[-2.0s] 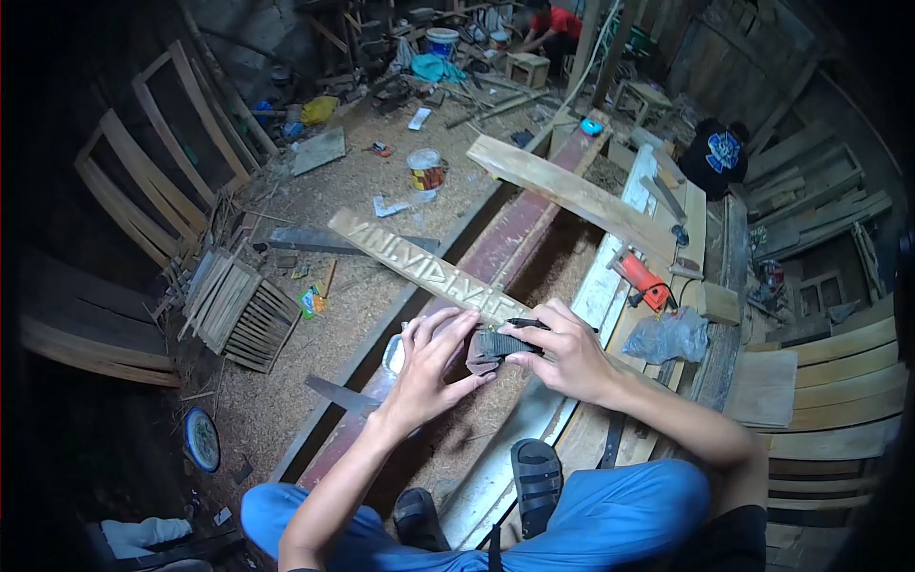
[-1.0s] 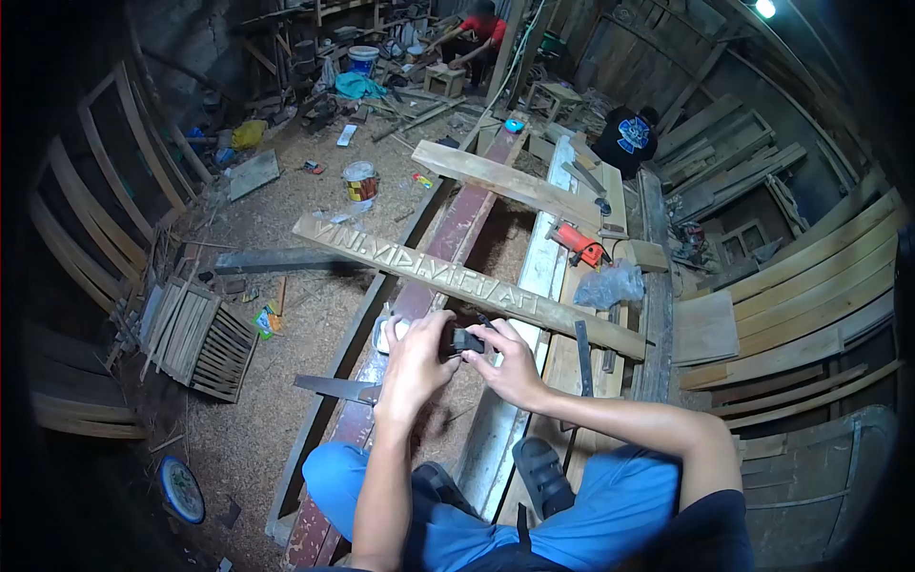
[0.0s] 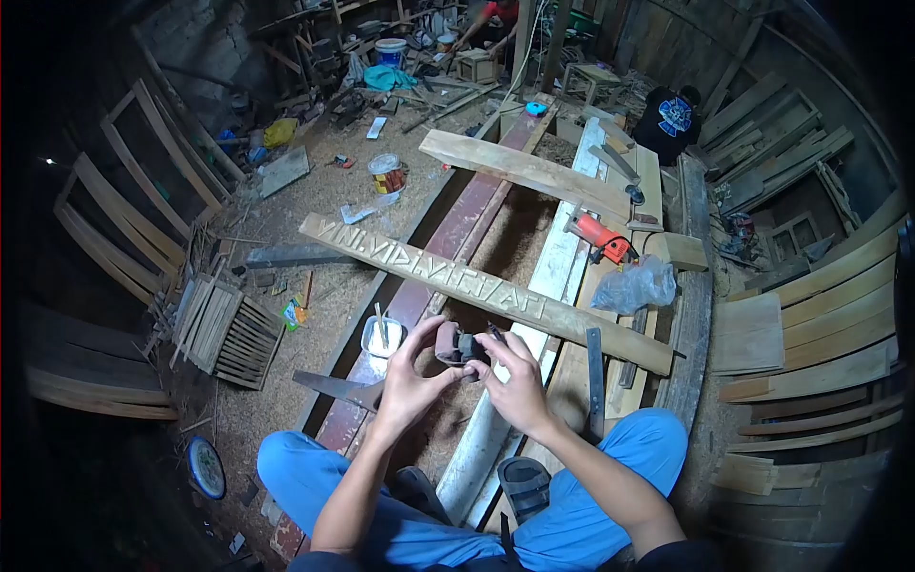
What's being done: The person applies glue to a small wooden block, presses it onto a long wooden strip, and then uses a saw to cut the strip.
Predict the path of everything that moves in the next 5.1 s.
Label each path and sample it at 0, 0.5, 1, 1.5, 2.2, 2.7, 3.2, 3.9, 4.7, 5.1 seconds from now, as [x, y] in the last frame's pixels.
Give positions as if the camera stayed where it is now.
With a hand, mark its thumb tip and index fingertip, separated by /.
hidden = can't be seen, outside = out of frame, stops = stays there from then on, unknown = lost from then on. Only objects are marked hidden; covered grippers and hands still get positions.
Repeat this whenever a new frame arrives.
folded dark reddish sandpaper: [457, 346] [460, 346] [474, 365] [477, 367] [463, 355] [464, 357] [458, 363] [481, 388] [496, 367] [512, 383]
black pen: [497, 335] [501, 335] [512, 371] [523, 362] [509, 348] [507, 343] [495, 350] [512, 370] [517, 348] [524, 367]
left hand: [468, 367]/[442, 315] [473, 364]/[445, 314] [489, 381]/[460, 334] [483, 373]/[465, 340] [469, 367]/[451, 330] [473, 371]/[454, 335] [464, 373]/[450, 340] [459, 403]/[470, 361] [483, 386]/[483, 355] [489, 407]/[489, 381]
right hand: [472, 360]/[479, 333] [482, 362]/[482, 326] [487, 377]/[487, 350] [499, 362]/[500, 342] [482, 357]/[483, 342] [481, 359]/[484, 354] [473, 365]/[481, 354] [482, 409]/[479, 360] [487, 381]/[501, 345] [495, 384]/[510, 357]

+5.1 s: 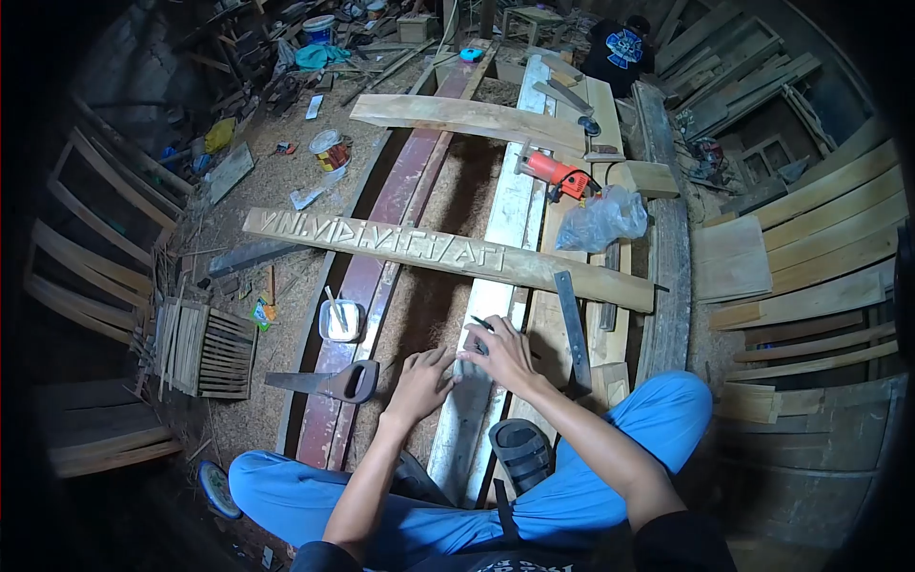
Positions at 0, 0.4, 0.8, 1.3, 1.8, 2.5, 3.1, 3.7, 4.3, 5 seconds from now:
folded dark reddish sandpaper: [478, 347] [465, 356] [465, 355] [477, 357] [489, 350] [498, 338] [486, 350] hidden hidden [482, 353]
black pen: [488, 327] [488, 349] [475, 340] [497, 338] [524, 330] [549, 322] hidden hidden hidden [462, 349]
left hand: [458, 377]/[453, 348] [450, 369]/[444, 342] [444, 361]/[439, 333] [437, 353]/[433, 330] [472, 350]/[468, 330] [502, 332]/[499, 320] [473, 341]/[468, 329] [399, 353]/[394, 344] [366, 346]/[360, 335] [327, 358]/[323, 348]
right hand: [459, 351]/[470, 319] [472, 361]/[458, 344] [467, 359]/[463, 349] [487, 351]/[490, 346] [513, 321]/[505, 305] [519, 325]/[512, 316] [505, 319]/[505, 309] [436, 364]/[439, 361] [399, 349]/[393, 327] [371, 343]/[373, 329]

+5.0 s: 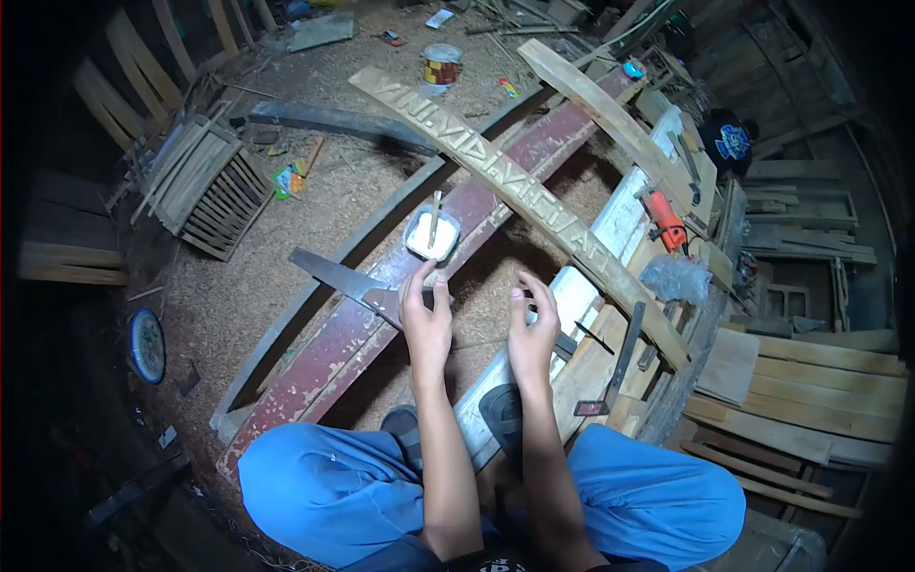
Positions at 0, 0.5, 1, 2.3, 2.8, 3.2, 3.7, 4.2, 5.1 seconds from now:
left hand: [437, 274]/[432, 260] [338, 306]/[322, 292] [197, 422]/[191, 410] unknown
right hand: [518, 286]/[520, 271] [366, 269]/[363, 249] [243, 378]/[235, 357] unknown

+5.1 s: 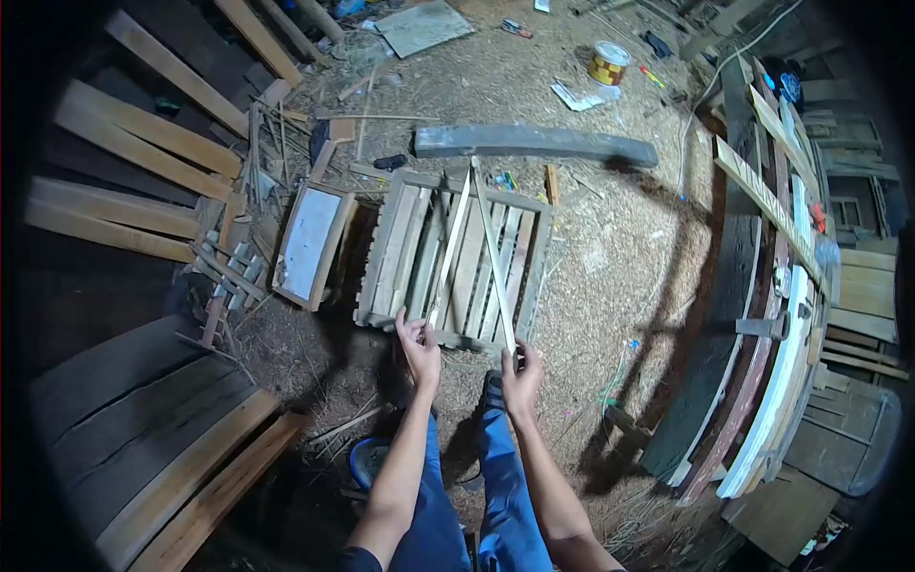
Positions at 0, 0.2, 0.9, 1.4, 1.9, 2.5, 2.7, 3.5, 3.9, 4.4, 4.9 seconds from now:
long pale wooden strip: hidden hidden hidden hidden hidden [536, 216] [518, 224] [639, 110] hidden hidden hidden
thin wooden slat: [452, 250] [467, 262] [458, 269] [458, 269] [458, 269] [458, 269] [458, 269] [458, 269] hidden hidden hidden
left hand: [430, 322]/[403, 305] [447, 323]/[426, 307] [492, 355]/[487, 341] [582, 346]/[575, 330] [588, 272]/[583, 260] [570, 241]/[568, 232] [558, 241]/[555, 232] [698, 150]/[694, 124] unknown
right hand: [507, 348]/[517, 336] [507, 348]/[514, 336] [540, 371]/[543, 362] [635, 362]/[637, 351] [637, 295]/[641, 277] [576, 238]/[578, 223] [558, 240]/[559, 229] [725, 186]/[712, 193] unknown

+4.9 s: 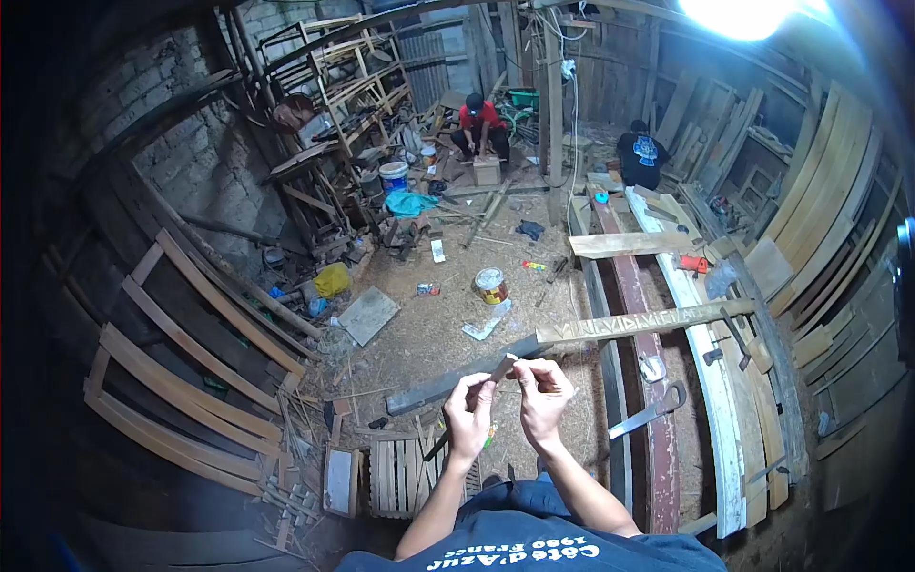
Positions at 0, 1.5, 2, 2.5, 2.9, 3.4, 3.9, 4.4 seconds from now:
long pale wooden strip: [479, 393] [446, 403] [431, 409] [413, 429] [417, 430] [466, 454] [612, 469] [671, 459]
left hand: [488, 379]/[488, 374] [450, 398]/[451, 393] [440, 400]/[442, 395] [454, 403]/[454, 393] [458, 414]/[460, 405] [492, 441]/[494, 436] [623, 467]/[623, 461] [666, 462]/[668, 453]
right hand: [515, 364]/[516, 356] [470, 398]/[471, 390] [457, 384]/[455, 362] [464, 395]/[468, 384] [472, 412]/[476, 401] [516, 427]/[520, 413] [645, 463]/[640, 459] [685, 452]/[683, 443]

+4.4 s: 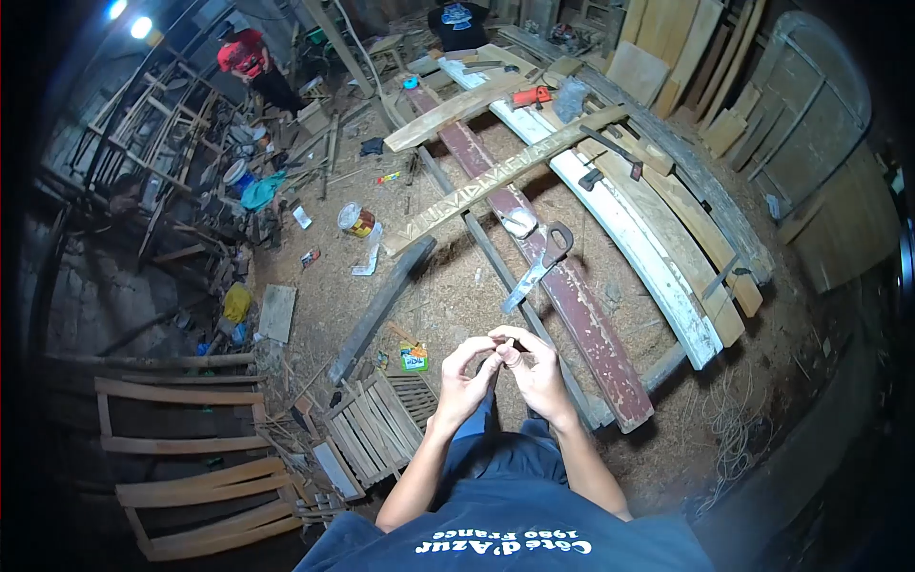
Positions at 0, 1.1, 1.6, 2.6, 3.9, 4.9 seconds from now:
long pale wooden strip: [495, 352] [435, 303] [438, 301] [414, 280] [384, 245] [441, 236]
left hand: [499, 354]/[498, 342] [437, 303]/[441, 292] [435, 302]/[440, 290] [414, 283]/[414, 270] [389, 251]/[394, 242] [480, 220]/[479, 203]
right hand: [498, 344]/[495, 330] [433, 297]/[440, 285] [435, 297]/[441, 287] [416, 280]/[419, 269] [388, 233]/[394, 226] [512, 195]/[494, 188]

